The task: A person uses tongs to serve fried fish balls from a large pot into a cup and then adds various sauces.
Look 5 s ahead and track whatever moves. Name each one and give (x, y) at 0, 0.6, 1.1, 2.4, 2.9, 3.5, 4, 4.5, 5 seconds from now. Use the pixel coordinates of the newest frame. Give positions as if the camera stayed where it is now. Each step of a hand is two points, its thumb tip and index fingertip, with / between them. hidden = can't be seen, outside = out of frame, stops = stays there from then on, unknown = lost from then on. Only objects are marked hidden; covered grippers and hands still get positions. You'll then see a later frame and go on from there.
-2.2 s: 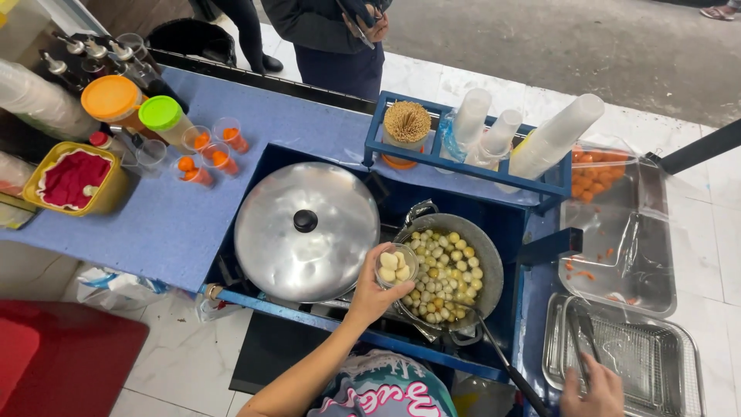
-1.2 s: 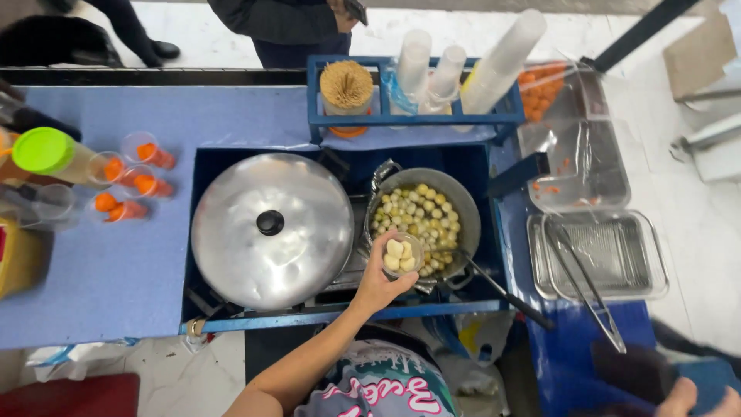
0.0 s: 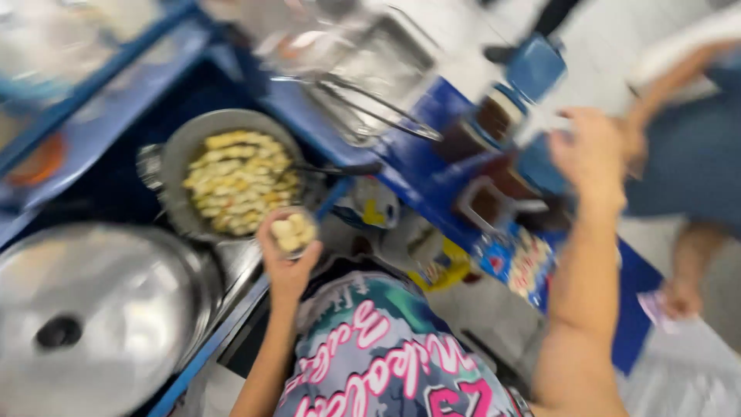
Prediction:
clear plastic cup of fish balls (first): (292, 232) (331, 215) (398, 194) (467, 154) (472, 142) (472, 142) (479, 138) (478, 137) (488, 166)
small black sauce ladle with grey handle: hidden (515, 207) (495, 215) (536, 128) (521, 123) (516, 125) (549, 121) (554, 116) (592, 159)
blue hinged lid of onion vinegar container: (544, 162) (579, 115) stops
left hand: (317, 240)/(283, 214) (354, 231)/(318, 190) (417, 215)/(395, 170) (479, 173)/(463, 137) (492, 158)/(467, 118) (490, 162)/(466, 120) (496, 155)/(472, 117) (497, 157)/(471, 114) (501, 188)/(486, 143)
right hand: (556, 134)/(564, 114) (575, 204)/(583, 195) (496, 223)/(497, 223) (563, 118)/(555, 121) (538, 164)/(527, 158) (530, 131)/(525, 127) (592, 130)/(581, 131) (590, 148)/(581, 142) (627, 173)/(615, 169)

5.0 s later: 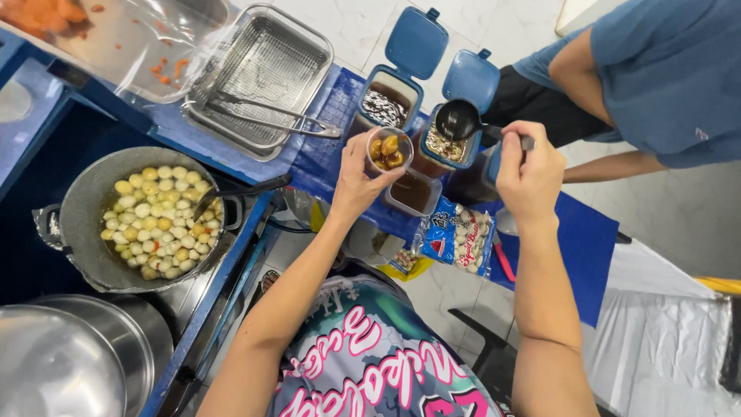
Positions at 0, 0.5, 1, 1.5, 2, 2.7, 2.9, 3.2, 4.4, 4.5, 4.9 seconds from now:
clear plastic cup of fish balls (first): (388, 152) (408, 167) (425, 157) (375, 158) (246, 203) (191, 271) (107, 322) (5, 377) outside outside outside
small black sauce ladle with grey handle: (477, 125) (474, 134) (487, 134) (482, 158) (421, 206) (387, 191) (387, 191) (387, 191) hidden hidden hidden
left hand: (407, 172)/(380, 129) (426, 187)/(404, 145) (443, 179)/(421, 134) (400, 179)/(363, 130) (279, 209)/(224, 178) (207, 279)/(149, 277) (120, 333)/(46, 355) (2, 393)/outside outside outside outside
right hand: (510, 133)/(499, 131) (503, 129)/(497, 130) (534, 147)/(520, 149) (504, 200)/(487, 197) (443, 223)/(423, 219) (536, 13)/(490, 23) outside (303, 8)/(294, 2) outside outside outside

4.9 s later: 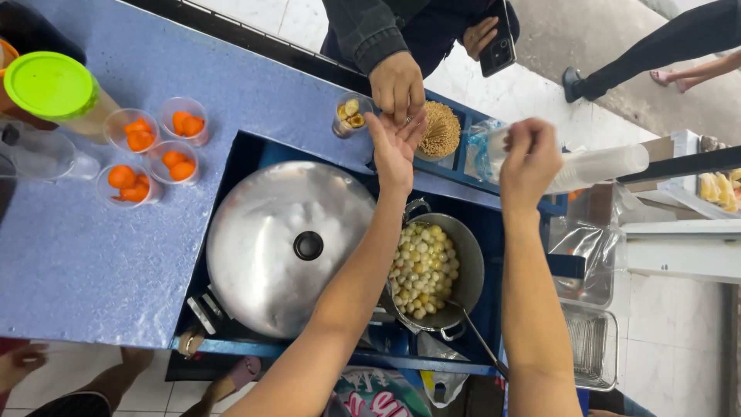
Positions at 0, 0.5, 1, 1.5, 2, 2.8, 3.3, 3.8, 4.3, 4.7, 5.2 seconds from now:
bunch of silver coins: hidden (373, 140) (310, 205) (273, 298) (203, 298) outside outside hidden hidden hidden hidden
thin bamboo skewer: hidden (424, 102) (355, 112) hidden hidden hidden hidden hidden hidden hidden hidden
left hand: (368, 115)/(398, 96) (335, 134)/(379, 122) (310, 205)/(305, 183) (214, 359)/(259, 273) outside/(127, 387) outside/(89, 380) (141, 339)/(115, 320) (141, 301)/(150, 309) (445, 318)/(436, 273) (456, 325)/(439, 284) (462, 399)/(435, 330)
right hand: (519, 121)/(513, 128) (443, 79)/(437, 85) (366, 98)/(370, 100) (318, 262)/(293, 259) (212, 272)/(168, 288) outside (246, 235)/(229, 216) (453, 294)/(453, 275) (552, 173)/(571, 159) unknown

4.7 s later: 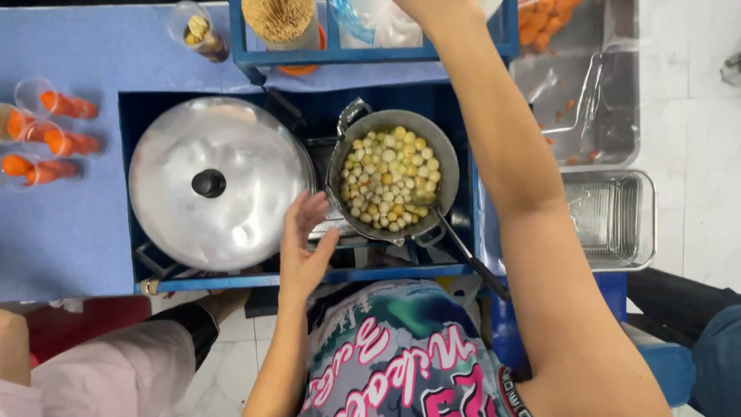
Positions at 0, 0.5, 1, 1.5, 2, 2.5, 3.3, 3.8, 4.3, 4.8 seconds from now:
clear plastic cup (second): hidden (321, 280) (314, 286) (337, 242) (342, 234) (340, 234) (347, 240) (348, 241) stops
metal tongs: (539, 234) (539, 234) (564, 242) (424, 211) (414, 214) (375, 198) (415, 191) (421, 198) (426, 224) (398, 245)
left hand: (339, 232)/(304, 191) (353, 305)/(310, 241) (344, 306)/(308, 262) (349, 253)/(325, 229) (358, 253)/(338, 230) (351, 253)/(330, 231) (359, 253)/(335, 234) (365, 253)/(336, 235) (364, 255)/(340, 235) (363, 259)/(338, 229)

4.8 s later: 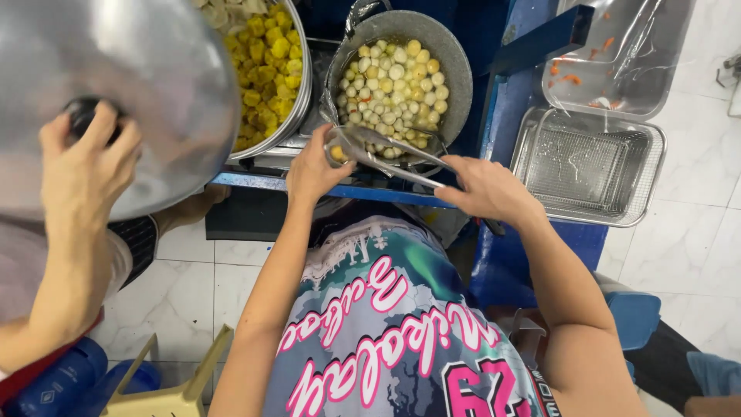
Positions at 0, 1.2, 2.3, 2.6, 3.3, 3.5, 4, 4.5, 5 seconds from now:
clear plastic cup (second): (339, 148) (332, 139) (331, 141) (326, 138) (328, 140) stops
metal tongs: (394, 156) (397, 146) (396, 128) (410, 104) (413, 119) (428, 112) (409, 130) (389, 154) (424, 101)
left hand: (353, 167)/(329, 127) (347, 158)/(318, 127) (345, 157)/(317, 130) (338, 153)/(310, 124) (345, 154)/(313, 125) (343, 152)/(311, 124) (291, 149)/(287, 134) (350, 158)/(320, 130) (348, 157)/(316, 128)
right hand: (440, 186)/(446, 156) (424, 182)/(429, 156) (426, 166)/(432, 142) (439, 114)/(442, 102) (435, 161)/(444, 139) (442, 126)/(459, 136) (427, 158)/(443, 151) (414, 187)/(421, 169) (440, 115)/(455, 113)

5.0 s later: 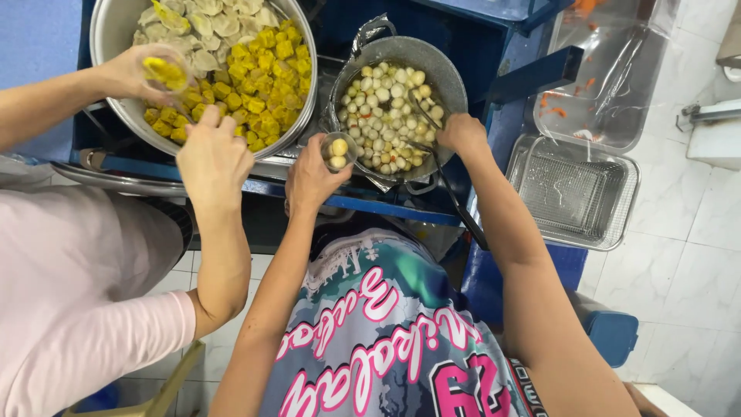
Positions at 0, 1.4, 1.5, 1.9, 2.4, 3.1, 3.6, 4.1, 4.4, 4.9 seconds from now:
metal tongs: (424, 122) (437, 130) (449, 131) (445, 132) (419, 115) (424, 117) (383, 133) (388, 148) (390, 157) (380, 173)
right hand: (438, 135)/(452, 135) (447, 171)/(461, 160) (461, 158)/(475, 152) (454, 145)/(469, 145) (430, 139)/(444, 138) (431, 141)/(447, 140) (398, 171)/(409, 163) (406, 186)/(418, 170) (413, 202)/(422, 176) (414, 211)/(418, 183)

